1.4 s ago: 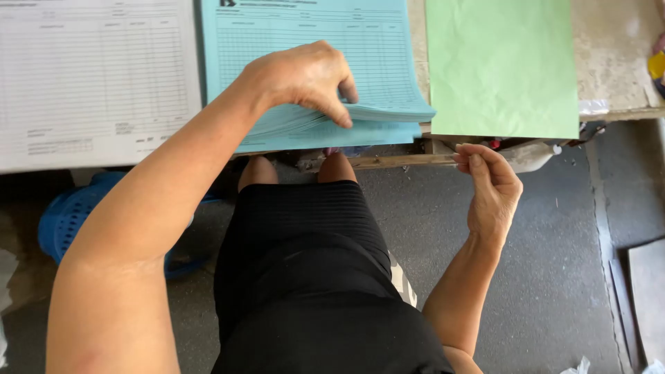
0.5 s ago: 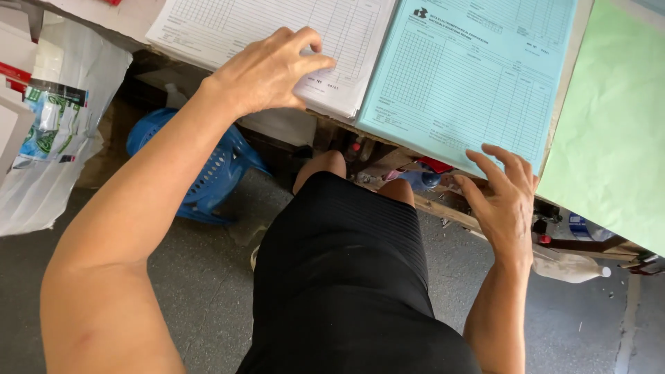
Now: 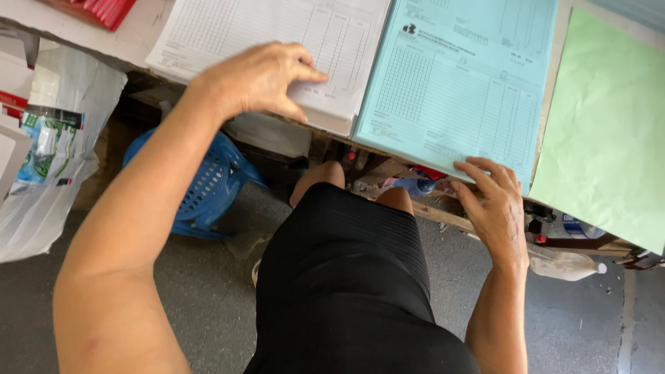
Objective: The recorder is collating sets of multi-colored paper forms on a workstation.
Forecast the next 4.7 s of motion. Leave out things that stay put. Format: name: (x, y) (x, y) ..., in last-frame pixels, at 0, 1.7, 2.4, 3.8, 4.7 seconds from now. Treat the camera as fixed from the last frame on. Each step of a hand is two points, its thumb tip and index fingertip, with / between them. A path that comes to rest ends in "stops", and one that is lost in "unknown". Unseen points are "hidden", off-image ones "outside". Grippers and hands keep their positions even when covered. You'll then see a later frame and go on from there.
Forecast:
stack of white forms: (275, 26) (301, 22) stops
left hand: (296, 128)/(322, 82) (448, 277)/(479, 276) (359, 293)/(365, 295) (292, 154)/(296, 122) (271, 139)/(265, 127)
right hand: (454, 186)/(459, 166) (412, 202)/(435, 154) (398, 176)/(404, 153) (288, 228)/(275, 210) (300, 147)/(293, 114)

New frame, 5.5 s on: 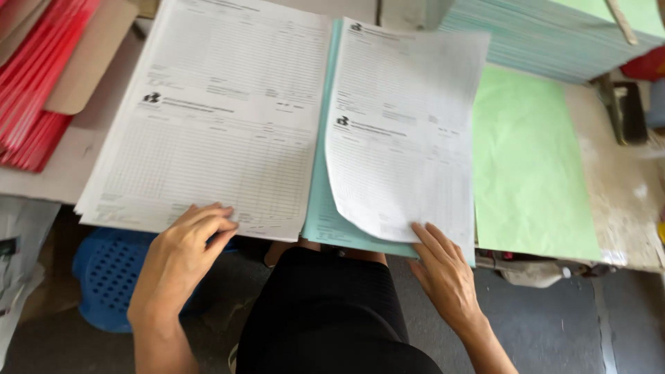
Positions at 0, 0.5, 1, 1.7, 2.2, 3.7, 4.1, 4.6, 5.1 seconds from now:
bundle of white and blue forms: (403, 130) (394, 141) (499, 116) (403, 130) (444, 125) (396, 124) (416, 124) (481, 125) (368, 137)
left hand: (230, 232)/(226, 227) (219, 217)/(218, 211) (358, 247)/(367, 232) (374, 232)/(372, 227) (215, 221)/(217, 179) (375, 205)/(398, 188) (209, 229)/(216, 199) (316, 218)/(329, 203) (370, 243)/(374, 232)
right hand: (404, 264)/(411, 238) (425, 253)/(425, 250) (528, 160)/(502, 141) (410, 226)/(402, 202) (460, 201)/(499, 174) (433, 199)/(431, 182) (451, 195)/(491, 162) (550, 175)/(540, 150) (411, 210)/(403, 202)

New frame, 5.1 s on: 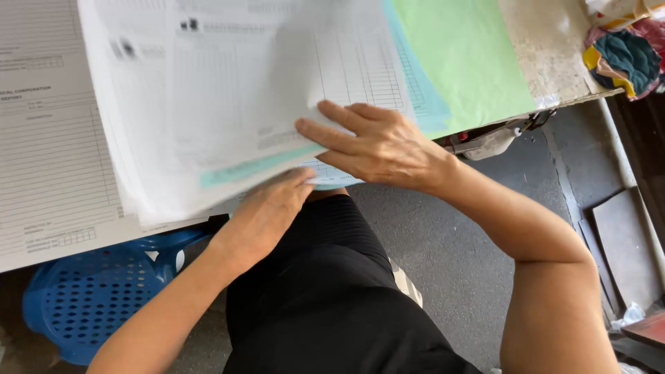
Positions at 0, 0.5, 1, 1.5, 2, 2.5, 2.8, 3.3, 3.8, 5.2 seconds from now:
bundle of white and blue forms: (260, 83) (317, 42) (338, 58) outside (275, 62) (381, 17) (389, 30) (363, 22) outside outside
left hand: (308, 199)/(310, 186) (230, 189)/(236, 165) (56, 211)/(63, 200) (315, 203)/(310, 185) (299, 164)/(298, 164) (143, 240)/(135, 203) (117, 226)/(117, 221) (29, 215)/(4, 194) (315, 195)/(310, 181) outside/(49, 6)
right hand: (333, 152)/(322, 146) (388, 133)/(391, 123) (410, 120)/(455, 67) (416, 14)/(399, 3) (335, 185)/(323, 140) (426, 118)/(434, 92) (430, 122)/(476, 79) (424, 93)/(418, 61) (418, 14)/(430, 20) (450, 1)/outside

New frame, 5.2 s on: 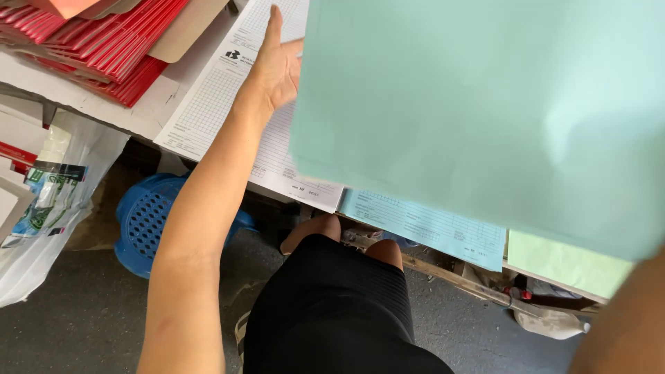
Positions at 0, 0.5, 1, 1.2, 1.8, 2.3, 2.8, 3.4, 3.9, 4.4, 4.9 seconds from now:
bundle of white and blue forms: (478, 104) (406, 150) (449, 119) (483, 79) (475, 80) (475, 66) (466, 76) (464, 74) (475, 78) (476, 94) (478, 190)
left hand: (274, 12)/(320, 34) (321, 75)/(323, 79) (330, 42)/(330, 5) (333, 1)/(331, 4) (342, 44)/outside (333, 31)/outside (318, 18)/outside (309, 19)/outside (338, 11)/outside (327, 27)/outside (415, 175)/(436, 169)
right hand: (598, 162)/(617, 139) (518, 186)/(523, 169) (569, 160)/(613, 133) (624, 176)/(617, 159) (596, 168)/(636, 154) (635, 146)/(642, 132) (619, 152)/(663, 131) (615, 167)/(642, 159) (615, 191)/(629, 187) (590, 179)/(628, 156) (551, 248)/(562, 228)

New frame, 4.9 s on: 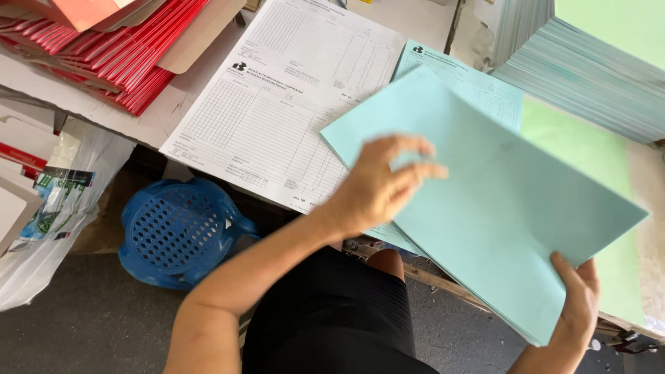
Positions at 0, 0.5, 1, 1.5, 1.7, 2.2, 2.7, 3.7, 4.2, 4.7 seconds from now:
bundle of white and blue forms: (483, 197) (604, 218) (581, 214) (568, 189) stops
bundle of white and blue forms: hidden hidden hidden hidden hidden (288, 84) (387, 86) (466, 145) (331, 105) (500, 101)
left hand: (420, 181)/(441, 176) (430, 262)/(446, 260) (427, 272)/(442, 267) (324, 192)/(324, 212) (259, 159)/(278, 167) (182, 147)/(161, 117) (256, 185)/(264, 166) (259, 183)/(263, 177) (266, 177)/(263, 164) (258, 184)/(267, 164)
right hand: (557, 257)/(569, 237) (601, 309)/(628, 309) (597, 293)/(615, 293) (457, 190)/(455, 200) (344, 160)/(334, 145) (256, 183)/(254, 172) (426, 114)/(433, 77) (465, 207)/(484, 187) (292, 195)/(292, 166) (490, 146)/(473, 128)

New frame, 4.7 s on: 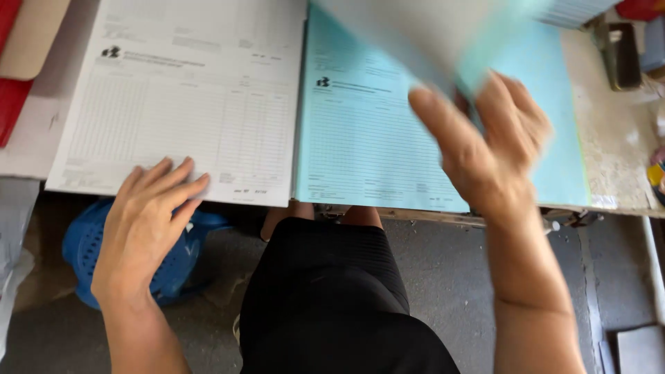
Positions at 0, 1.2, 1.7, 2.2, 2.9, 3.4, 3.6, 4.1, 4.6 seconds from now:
bundle of white and blue forms: (436, 36) (481, 84) (400, 99) (442, 97) (446, 93) (411, 74) (384, 97) (437, 78) (420, 99)
left hand: (197, 199)/(200, 173) (357, 209)/(359, 202) (368, 169)/(383, 158) (201, 200)/(212, 168) (149, 137)/(142, 114) (363, 206)/(364, 200) (363, 209)/(367, 196) (298, 177)/(316, 150) (148, 156)/(151, 142)
right hand: (438, 93)/(413, 80) (457, 115)/(456, 83) (407, 187)/(402, 159) (453, 167)/(512, 135) (482, 153)/(480, 126) (433, 128)/(421, 123) (404, 165)/(383, 163) (458, 166)/(461, 158) (456, 169)/(474, 141)

